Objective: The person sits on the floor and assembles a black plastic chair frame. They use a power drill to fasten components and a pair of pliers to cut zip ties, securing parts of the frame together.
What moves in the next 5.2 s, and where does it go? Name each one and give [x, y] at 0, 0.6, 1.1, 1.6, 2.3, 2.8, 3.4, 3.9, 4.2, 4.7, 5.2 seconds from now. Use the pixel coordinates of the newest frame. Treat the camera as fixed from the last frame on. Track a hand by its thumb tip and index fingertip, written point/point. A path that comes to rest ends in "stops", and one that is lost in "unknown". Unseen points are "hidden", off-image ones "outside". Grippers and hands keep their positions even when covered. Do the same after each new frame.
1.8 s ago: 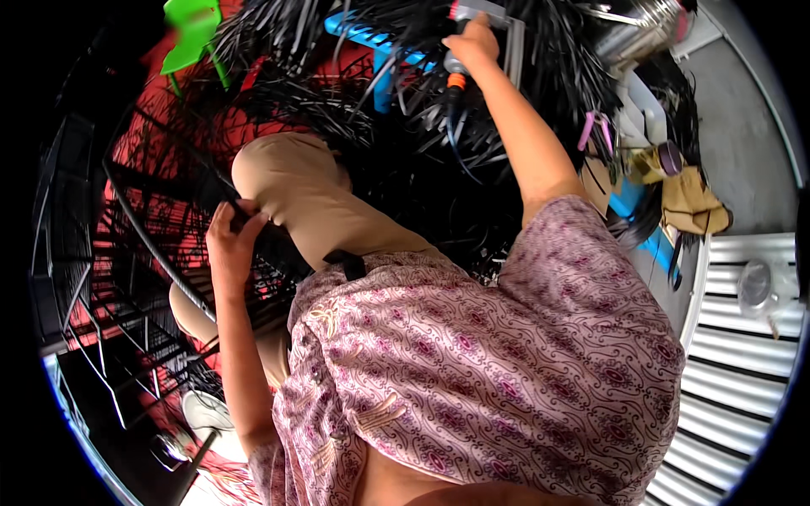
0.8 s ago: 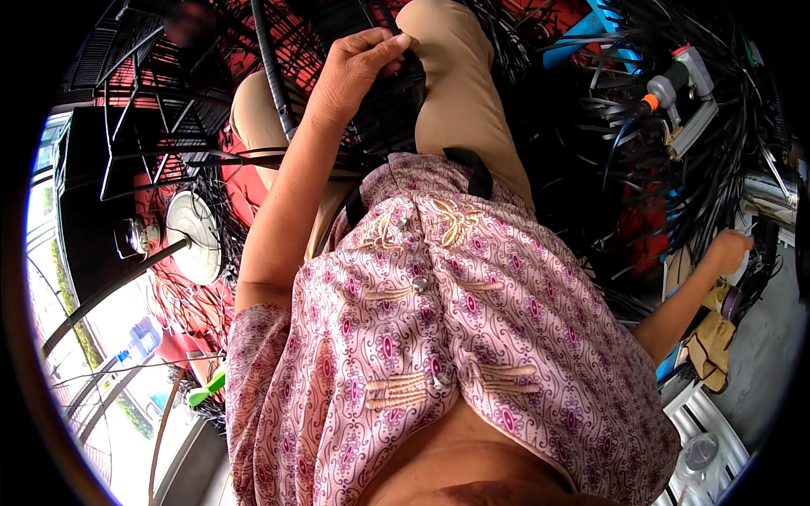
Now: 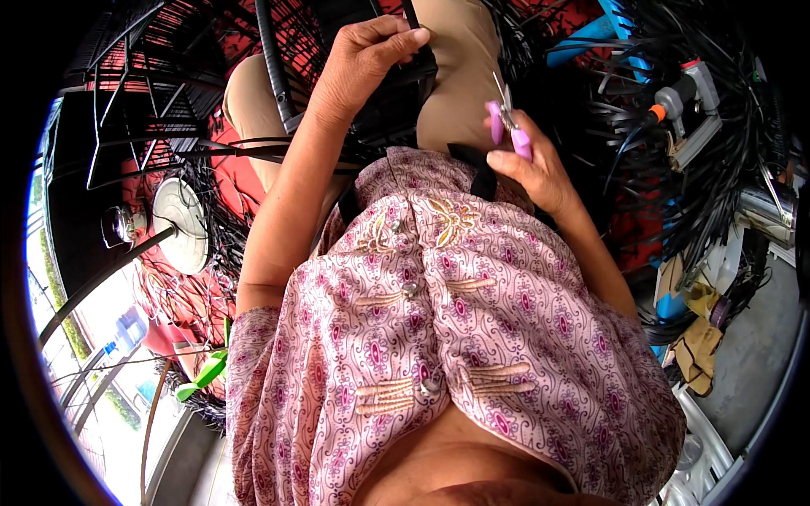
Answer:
pink-handled snips: [508, 118] [485, 65] [480, 63] [476, 55] [572, 62] [480, 52] [481, 53] [481, 55] [495, 58] [480, 60] [478, 59]
black woven furniture frame: [323, 61] [336, 49] [336, 52] [337, 56] [339, 54] [344, 55] [345, 55] [343, 55] [343, 56] [339, 53] [337, 51]
left hand: [427, 38]/[424, 43] [428, 39]/[420, 49] [430, 39]/[422, 51] [427, 32]/[425, 40] [424, 73]/[397, 58] [427, 80]/[384, 76] [428, 82]/[387, 74] [431, 84]/[422, 51] [429, 88]/[426, 58] [422, 90]/[426, 59] [430, 81]/[401, 13]
right hand: [493, 158]/[492, 110] [494, 77]/[490, 49] [490, 79]/[488, 47] [480, 64]/[492, 43] [547, 76]/[571, 39] [492, 69]/[487, 34] [491, 70]/[492, 38] [492, 68]/[492, 34] [500, 71]/[500, 41] [484, 75]/[485, 43] [481, 68]/[487, 45]

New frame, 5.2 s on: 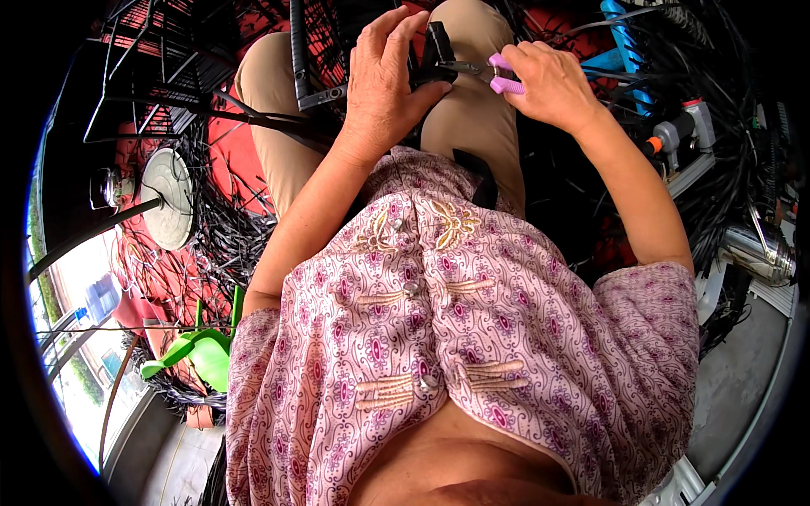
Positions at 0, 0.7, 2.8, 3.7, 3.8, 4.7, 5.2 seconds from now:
pink-handled snips: [495, 72] [618, 100] [699, 252] stops
black woven furniture frame: [357, 44] [343, 26] [364, 81] [371, 39] [372, 38] [357, 35] [355, 34]
black plastic rattan strip: hidden hidden [290, 129] [426, 122] [430, 102] [416, 25] [417, 31]
left hand: [447, 85]/[435, 15] [450, 67]/[427, 29] outside [394, 81]/[386, 60] [402, 81]/[394, 55] [430, 73]/[414, 55] [425, 76]/[419, 51]
right hand: [496, 81]/[505, 61] [579, 102]/[612, 81] [407, 134]/[405, 131] [437, 101]/[430, 101] [440, 94]/[433, 93] outside [396, 0]/[403, 10]

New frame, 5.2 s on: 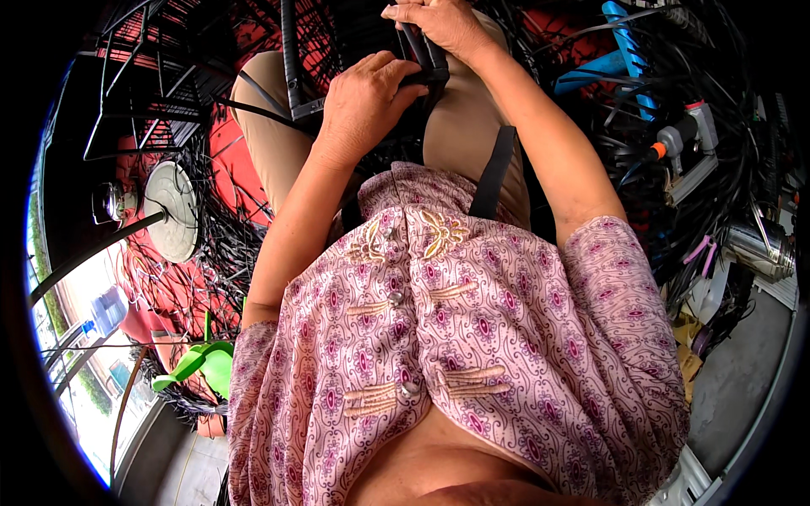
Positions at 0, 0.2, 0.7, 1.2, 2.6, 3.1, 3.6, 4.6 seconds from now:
black woven furniture frame: [352, 46] [353, 47] [353, 49] [374, 95] stops
black plastic rattan strip: [413, 42] [409, 42] [421, 62] [434, 86] [414, 56] [414, 121] [388, 40] [418, 78]
left hand: [422, 88]/[415, 63] [423, 88]/[423, 59] [422, 82]/[421, 60] [434, 70]/[416, 88] [419, 85]/[416, 64] [430, 47]/[422, 75] [384, 31]/[384, 35] [423, 54]/[418, 75]
right hand: [390, 12]/[398, 21] [385, 23]/[395, 31] [380, 38]/[382, 31] [447, 87]/[446, 69] [411, 20]/outside [422, 107]/[410, 95] [399, 50]/[399, 46] [431, 85]/[438, 72]

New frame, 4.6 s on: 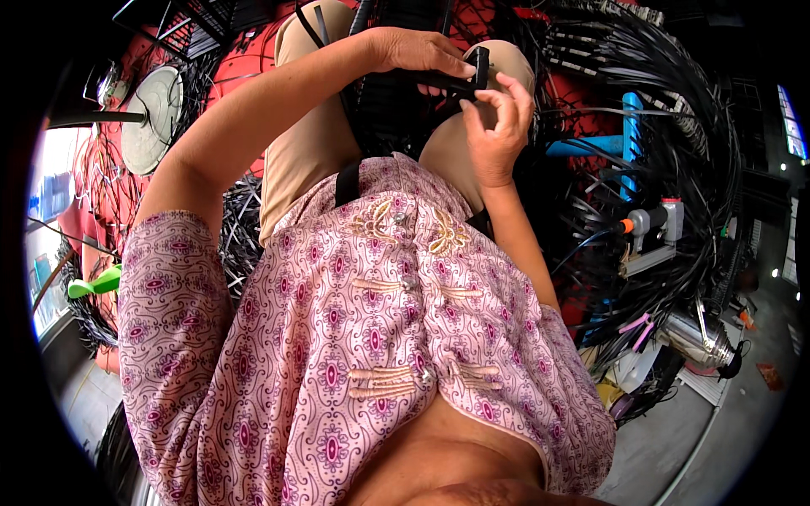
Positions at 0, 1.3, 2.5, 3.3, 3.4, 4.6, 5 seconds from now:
grey pneumatic staple gun: [654, 225] [654, 225] [654, 225] [657, 230] [656, 227] [545, 130] [520, 102]
black woven furniture frame: [399, 89] [401, 92] [480, 13] [453, 31] [447, 32] [423, 35] [421, 34]
black plastic rattan strip: [461, 91] [453, 84] hidden [481, 56] [475, 56] [457, 54] [458, 53]
left hand: [478, 73]/[460, 88] [440, 90]/[444, 73] outside outside outside outside outside
right hand: [468, 102]/[481, 94] [447, 92]/[468, 72] outside [657, 202]/[669, 225] [654, 202]/[668, 228] [526, 162]/[576, 123] [503, 136]/[553, 94]

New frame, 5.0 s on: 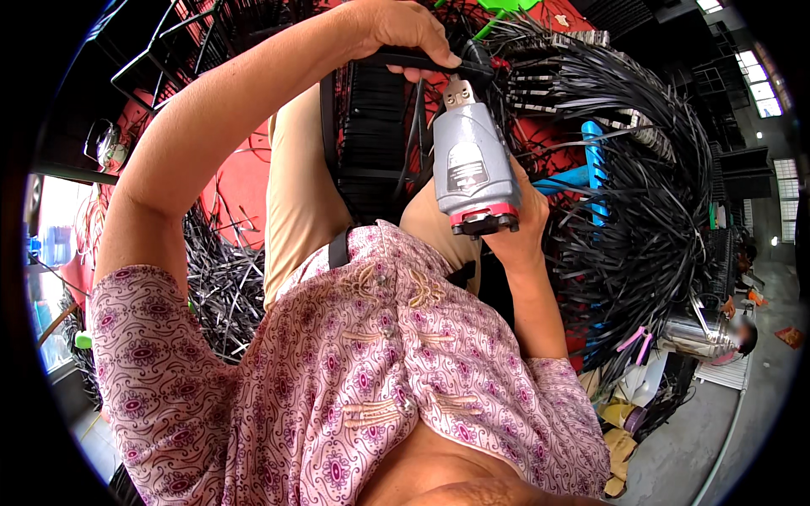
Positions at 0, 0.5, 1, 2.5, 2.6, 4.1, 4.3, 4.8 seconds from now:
grey pneumatic staple gun: [472, 162] [467, 155] [499, 139] [629, 231] stops
black woven furniture frame: [382, 114] [380, 110] [390, 98] [403, 77] [407, 79] [430, 73] stops
left hand: [457, 64]/[438, 65] [460, 62]/[438, 64] [476, 44]/[452, 47] [461, 71]/[444, 79] [458, 73]/[438, 83] [427, 191]/[409, 198] stops
right hand: [462, 195]/[499, 149] [451, 190]/[494, 143] [485, 174]/[505, 157] [617, 229]/[644, 230] [616, 228]/[643, 229] [617, 236]/[642, 238] stops

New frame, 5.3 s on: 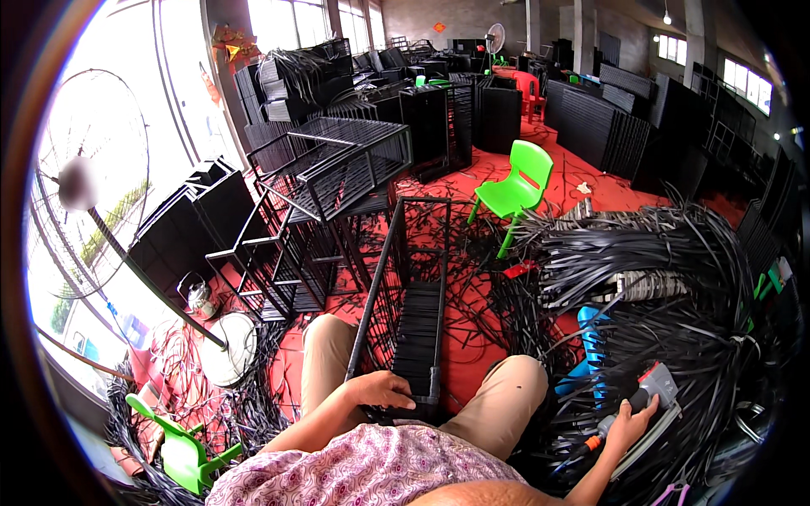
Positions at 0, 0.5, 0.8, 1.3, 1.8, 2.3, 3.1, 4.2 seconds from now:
grey pneumatic staple gun: [648, 398] [646, 399] [648, 398] [649, 399] [646, 400] [647, 399] [661, 387] [569, 414]
pink-handled snips: [675, 493] [675, 493] [675, 493] [675, 493] [675, 493] [675, 493] [675, 493] [699, 465]
black woven furniture frame: [408, 314] [403, 314] [401, 314] [398, 312] [399, 313] [412, 327] [411, 334] [387, 350]
left hand: [414, 406]/[407, 403] [414, 409]/[408, 401] [416, 411]/[408, 398] [413, 410]/[404, 397] [411, 412]/[402, 397] [399, 410]/[397, 394] [405, 330]/[399, 327] [425, 416]/[428, 396]
right hand: [630, 404]/[659, 393] [631, 403]/[660, 393] [633, 402]/[662, 393] [634, 401]/[663, 393] [631, 401]/[660, 393] [620, 395]/[654, 393] [653, 384]/[669, 380] [681, 478]/[701, 468]

